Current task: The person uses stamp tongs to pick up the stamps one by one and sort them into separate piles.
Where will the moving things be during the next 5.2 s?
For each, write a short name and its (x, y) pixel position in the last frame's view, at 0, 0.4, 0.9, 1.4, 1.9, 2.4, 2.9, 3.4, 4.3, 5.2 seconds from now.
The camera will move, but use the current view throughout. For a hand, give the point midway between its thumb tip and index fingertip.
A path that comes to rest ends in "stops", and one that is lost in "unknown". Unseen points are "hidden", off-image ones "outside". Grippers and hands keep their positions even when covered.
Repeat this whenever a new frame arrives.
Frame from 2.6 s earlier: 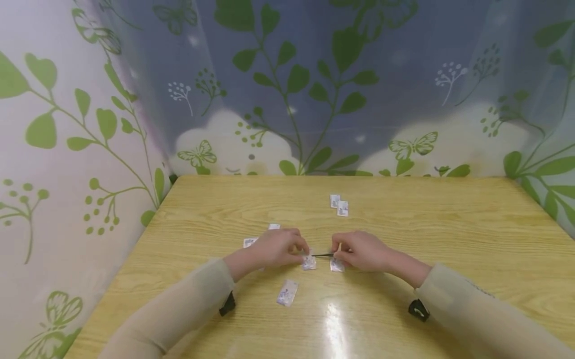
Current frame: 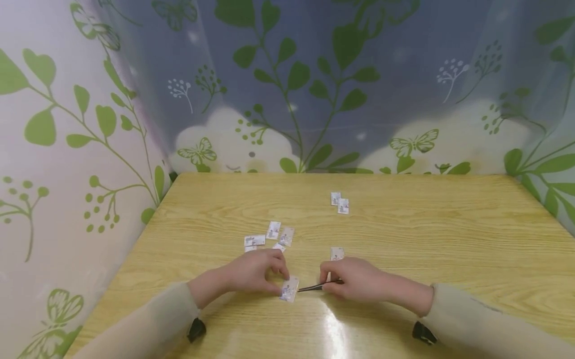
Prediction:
metal stamp tongs: (312, 288) (307, 284) (310, 284) (312, 287) (306, 285) (309, 281) (309, 278) (331, 264) (364, 257) (358, 253)
pale pink stamp: (290, 289) (289, 290) (290, 288) (289, 289) (290, 288) (293, 288) (293, 288) (311, 272) (343, 263) (334, 273)
left hand: (286, 282) (286, 282) (286, 284) (286, 282) (286, 283) (289, 279) (289, 279) (287, 239) (285, 234) (285, 234)
right hand: (321, 282) (318, 280) (318, 279) (319, 280) (314, 279) (318, 276) (318, 273) (339, 261) (371, 254) (361, 248)

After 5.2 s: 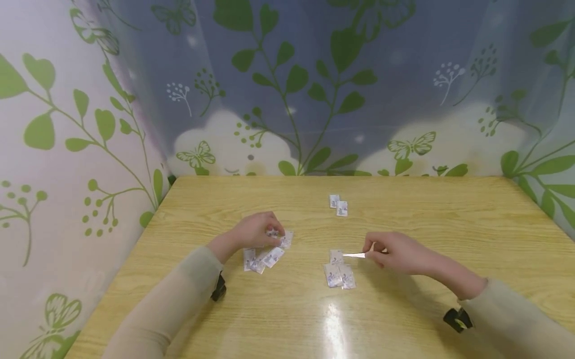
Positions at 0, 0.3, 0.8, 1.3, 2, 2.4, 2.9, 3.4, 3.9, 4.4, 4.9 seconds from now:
metal stamp tongs: (357, 255) (325, 240) (307, 237) (302, 235) (309, 234) (316, 239) (314, 236) (328, 228) (364, 237) (365, 252) (375, 253)
pale pink stamp: (286, 239) (286, 239) (287, 239) (287, 240) (294, 238) (301, 242) (301, 241) (310, 233) (346, 242) (348, 259) (348, 261)
left hand: (284, 237) (284, 237) (283, 236) (284, 236) (283, 235) (293, 236) (296, 239) (280, 241) (273, 253) stops
right hand: (360, 250) (333, 239) (313, 234) (308, 233) (315, 231) (324, 233) (321, 232) (334, 226) (371, 235) (370, 248) (380, 248)

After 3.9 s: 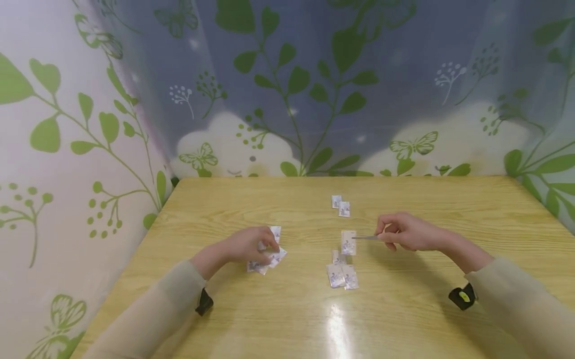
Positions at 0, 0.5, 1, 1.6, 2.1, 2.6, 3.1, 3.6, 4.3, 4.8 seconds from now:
metal stamp tongs: (367, 237) (368, 252) (377, 253) (346, 240) (310, 247) (297, 251) (298, 249) (296, 251) (293, 252) (308, 250)
pale pink stamp: (349, 242) (351, 259) stops
white printed stamp: (277, 257) (277, 257) (277, 257) (277, 257) (277, 257) (277, 257) (278, 257) (276, 257) (277, 258) (291, 257)
right hand: (373, 235) (372, 248) (383, 249) (354, 237) (318, 243) (305, 247) (307, 244) (305, 246) (300, 246) (315, 245)

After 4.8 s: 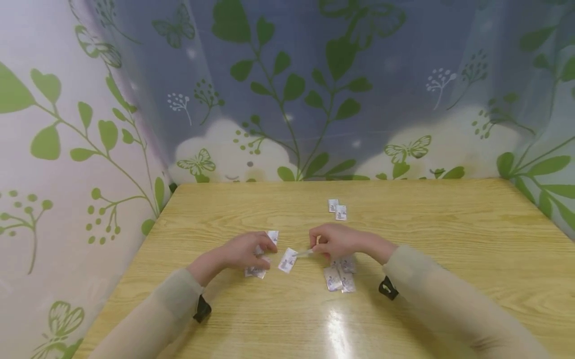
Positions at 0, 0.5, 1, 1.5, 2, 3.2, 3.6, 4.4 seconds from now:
metal stamp tongs: (305, 253) (311, 256) (307, 252) (310, 257) (320, 248) (348, 214) (355, 211) (294, 234)
white printed stamp: (288, 260) (294, 264) (294, 263) (296, 262) (302, 254) (330, 218) stops
left hand: (274, 255) (288, 255) (291, 259) (292, 259) (275, 234) stops
right hand: (312, 248) (318, 250) (316, 247) (319, 251) (327, 244) (348, 214) (353, 212) (302, 230)

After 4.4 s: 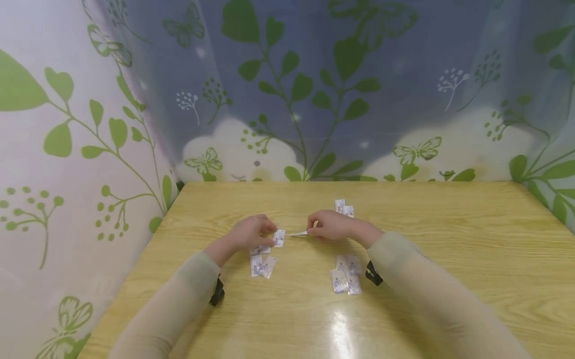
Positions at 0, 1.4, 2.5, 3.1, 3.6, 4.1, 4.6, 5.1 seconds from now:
metal stamp tongs: (300, 234) (323, 224) (362, 221) (369, 217) (338, 227) (304, 240) (283, 241) (277, 245)
white printed stamp: (279, 237) (308, 226) (346, 224) stops
left hand: (277, 234) (269, 236) (256, 246) stops
right hand: (308, 231) (329, 222) (365, 219) (372, 216) (345, 225) (310, 235) (291, 238) (286, 240)

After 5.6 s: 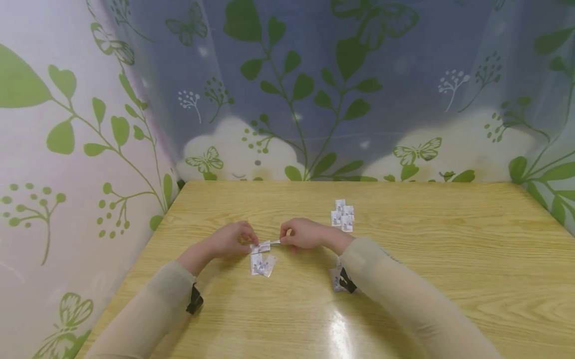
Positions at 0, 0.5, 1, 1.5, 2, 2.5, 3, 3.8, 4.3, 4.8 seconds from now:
metal stamp tongs: (275, 242) (274, 244) (310, 234) (324, 257) (324, 250) (322, 249) (322, 252) (369, 217) (373, 220) (377, 217)
white printed stamp: (261, 247) (262, 246) (292, 238) (306, 262) (307, 260) (307, 258) (308, 257) (349, 218) (356, 224) (354, 226)
left hand: (256, 245) (256, 244) (271, 230) (299, 256) (300, 256) (301, 257) (301, 257) (267, 259) stops
right hand: (283, 240) (283, 240) (315, 230) (330, 250) (328, 244) (328, 245) (330, 249) (371, 217) stops

